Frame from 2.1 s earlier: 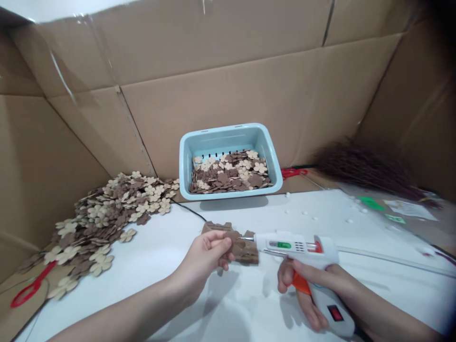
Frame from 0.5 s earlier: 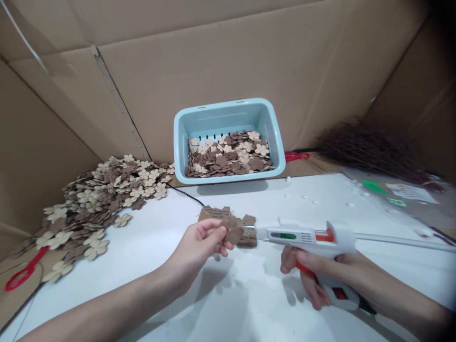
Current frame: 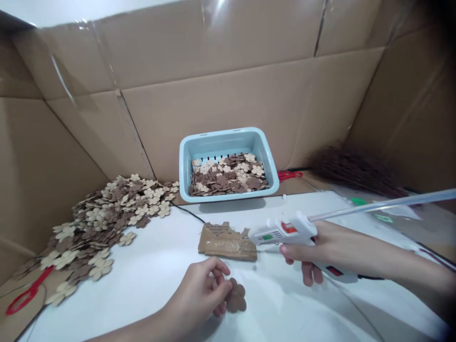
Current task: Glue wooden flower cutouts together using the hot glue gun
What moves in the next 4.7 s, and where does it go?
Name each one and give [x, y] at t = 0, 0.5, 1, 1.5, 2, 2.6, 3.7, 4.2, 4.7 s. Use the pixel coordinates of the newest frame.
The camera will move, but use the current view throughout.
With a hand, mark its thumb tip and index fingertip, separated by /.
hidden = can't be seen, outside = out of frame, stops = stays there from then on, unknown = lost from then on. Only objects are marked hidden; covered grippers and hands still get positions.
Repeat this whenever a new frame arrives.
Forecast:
white hot glue gun: [294, 234] [291, 216] [304, 192] [329, 173] [305, 196] [313, 240] hidden hidden [307, 258]
torn cardboard scrap: [227, 242] [227, 242] [232, 255] [228, 257] [227, 252] stops
left hand: [237, 280]/[231, 279] [208, 211]/[213, 210] [211, 251]/[219, 239] [207, 239]/[218, 235] [203, 182]/[208, 184] [217, 172]/[214, 168] [235, 282]/[230, 288] [237, 286]/[225, 293] [243, 282]/[227, 293]
right hand: [275, 252]/[293, 261] [273, 235]/[288, 239] [286, 211]/[295, 217] [299, 187]/[307, 204] [285, 211]/[293, 229] [287, 242]/[289, 264] unknown

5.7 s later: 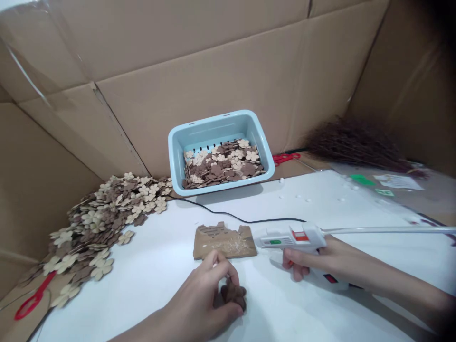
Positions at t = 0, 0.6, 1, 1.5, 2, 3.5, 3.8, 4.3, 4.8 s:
brown wooden flower cutout: [234, 297] [231, 312] [200, 264] [121, 187] hidden hidden hidden hidden hidden
brown wooden flower cutout: [234, 294] [233, 307] [203, 259] [121, 186] hidden hidden hidden hidden hidden
brown wooden flower cutout: hidden hidden hidden hidden hidden hidden hidden [218, 262] [207, 250]
left hand: [233, 311]/[239, 294] [246, 330]/[236, 312] [215, 269]/[203, 261] [135, 188]/[125, 192] [219, 169]/[212, 168] [214, 171]/[212, 170] [211, 168]/[213, 167] [212, 252]/[214, 254] [202, 253]/[205, 256]

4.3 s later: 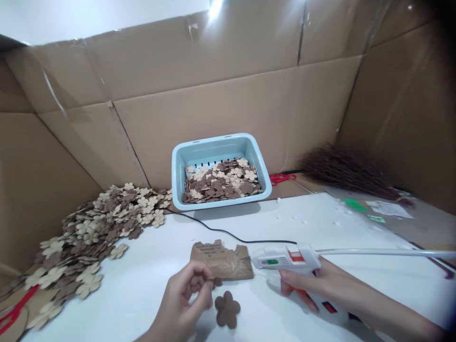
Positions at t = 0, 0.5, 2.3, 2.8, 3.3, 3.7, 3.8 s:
white hot glue gun: [297, 261] [306, 264] [293, 302] [293, 302] [296, 297] [299, 292] [298, 291]
brown wooden flower cutout: [214, 282] [203, 268] hidden hidden hidden [210, 281] [210, 285]
left hand: [209, 271]/[210, 273] [199, 271]/[202, 275] [226, 336]/[223, 268] [227, 328]/[228, 268] [226, 329]/[228, 270] [206, 282]/[208, 272] [207, 285]/[211, 273]
right hand: [275, 268]/[286, 293] [279, 276]/[290, 298] [270, 322]/[273, 318] [268, 323]/[279, 323] unknown

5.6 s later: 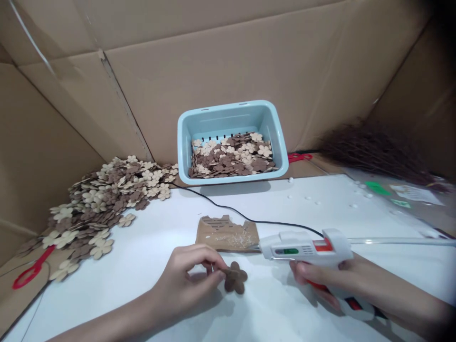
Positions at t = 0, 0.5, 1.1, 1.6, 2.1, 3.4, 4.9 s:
white hot glue gun: hidden [318, 247] [317, 246] [317, 245] [318, 246] [319, 245] [319, 238]
brown wooden flower cutout: [236, 278] [236, 278] [236, 278] [238, 283] [243, 290] [240, 290] [228, 278]
brown wooden flower cutout: [224, 269] [237, 275] [239, 278] [238, 279] [244, 288] [239, 286] [228, 275]
left hand: [223, 271]/[229, 275] [238, 274]/[228, 272] [238, 271]/[239, 278] [239, 294]/[245, 271] [244, 300]/[259, 283] [235, 298]/[246, 280] [228, 273]/[226, 271]

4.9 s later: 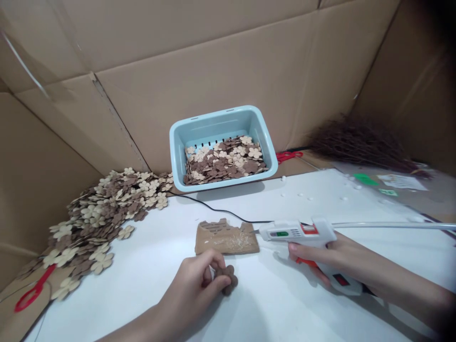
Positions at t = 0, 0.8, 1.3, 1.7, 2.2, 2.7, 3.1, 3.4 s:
white hot glue gun: [309, 234] [309, 236] [297, 241] [293, 247] [289, 249] stops
brown wooden flower cutout: [227, 281] [231, 293] [254, 293] [265, 290] [266, 290] [259, 292] stops
brown wooden flower cutout: [227, 278] [231, 290] [254, 290] [264, 288] [265, 288] [258, 289] stops
left hand: [226, 276]/[224, 275] [226, 302]/[238, 280] [246, 301]/[262, 288] [260, 301]/[275, 282] [266, 305]/[275, 280] [258, 302]/[263, 291] [270, 306]/[262, 302] [271, 308]/[265, 306]
right hand: [283, 245]/[296, 260] [282, 246]/[297, 261] [274, 272]/[282, 268] [276, 283]/[274, 268] [273, 283]/[272, 270] [279, 286]/[276, 270] [279, 289]/[278, 276] [278, 285]/[278, 276]

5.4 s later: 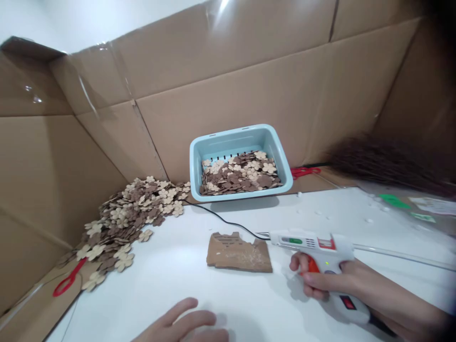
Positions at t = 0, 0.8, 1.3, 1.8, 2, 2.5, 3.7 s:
white hot glue gun: [324, 250] [333, 245] [330, 246] [327, 247] [326, 249] stops
brown wooden flower cutout: hidden hidden [200, 275] [198, 280] [214, 303] [224, 313] [227, 317]
brown wooden flower cutout: hidden hidden [200, 273] [198, 278] [214, 302] [224, 311] [227, 315]
right hand: [299, 274]/[309, 279] [310, 273]/[316, 277] [312, 276]/[310, 279] [307, 275]/[308, 279] [305, 276]/[308, 281] stops

